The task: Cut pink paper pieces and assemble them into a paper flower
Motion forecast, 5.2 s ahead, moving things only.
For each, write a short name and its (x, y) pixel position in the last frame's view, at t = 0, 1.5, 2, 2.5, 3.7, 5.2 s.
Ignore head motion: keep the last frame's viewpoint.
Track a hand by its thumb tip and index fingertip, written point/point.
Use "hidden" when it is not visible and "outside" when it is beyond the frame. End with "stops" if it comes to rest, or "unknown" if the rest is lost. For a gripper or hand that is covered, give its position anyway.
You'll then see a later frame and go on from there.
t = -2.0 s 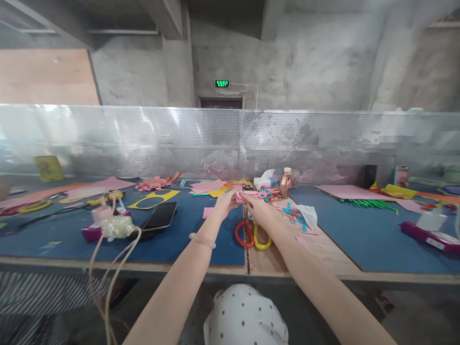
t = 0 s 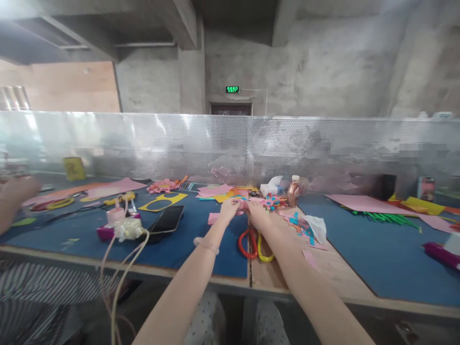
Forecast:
right hand: (245, 209)/(243, 200) (237, 204)/(236, 207) (240, 208)/(241, 206) (243, 207)/(243, 208) stops

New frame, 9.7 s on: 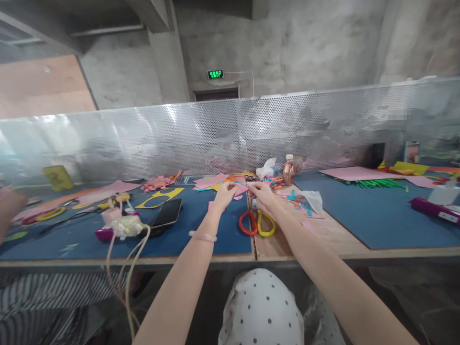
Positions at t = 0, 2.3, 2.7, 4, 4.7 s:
folded pink paper piece: (241, 189) (235, 181) (236, 181) (257, 165) (259, 166)
red and yellow scissors: (254, 212) (258, 204) hidden (286, 209) (285, 214)
left hand: (238, 187)/(238, 186) (237, 181)/(234, 182) (238, 182)/(235, 183) (259, 166)/(241, 163) (267, 173)/(263, 171)
right hand: (247, 186)/(249, 193) (253, 201)/(255, 207) unknown

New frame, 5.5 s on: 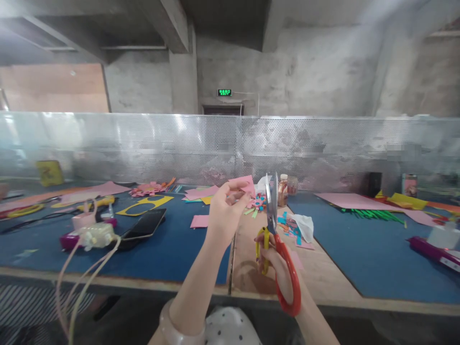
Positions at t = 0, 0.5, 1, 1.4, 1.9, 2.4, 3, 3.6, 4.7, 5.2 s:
red and yellow scissors: (274, 237) (265, 239) stops

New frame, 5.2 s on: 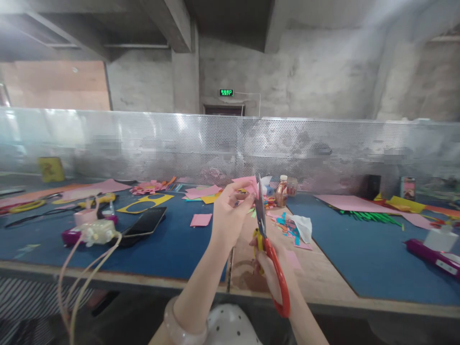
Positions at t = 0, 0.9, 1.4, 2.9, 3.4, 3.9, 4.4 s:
red and yellow scissors: (264, 238) (263, 236) (262, 236) (272, 227) (262, 230) stops
left hand: (255, 195)/(250, 183) (252, 195)/(248, 182) (250, 194)/(248, 181) (247, 190)/(246, 181) (243, 181)/(246, 178) (250, 180)/(252, 177) (250, 181)/(250, 177)
right hand: (255, 249)/(250, 243) (255, 248)/(251, 245) (256, 249)/(251, 247) (258, 228)/(259, 232) (252, 229)/(252, 238) unknown

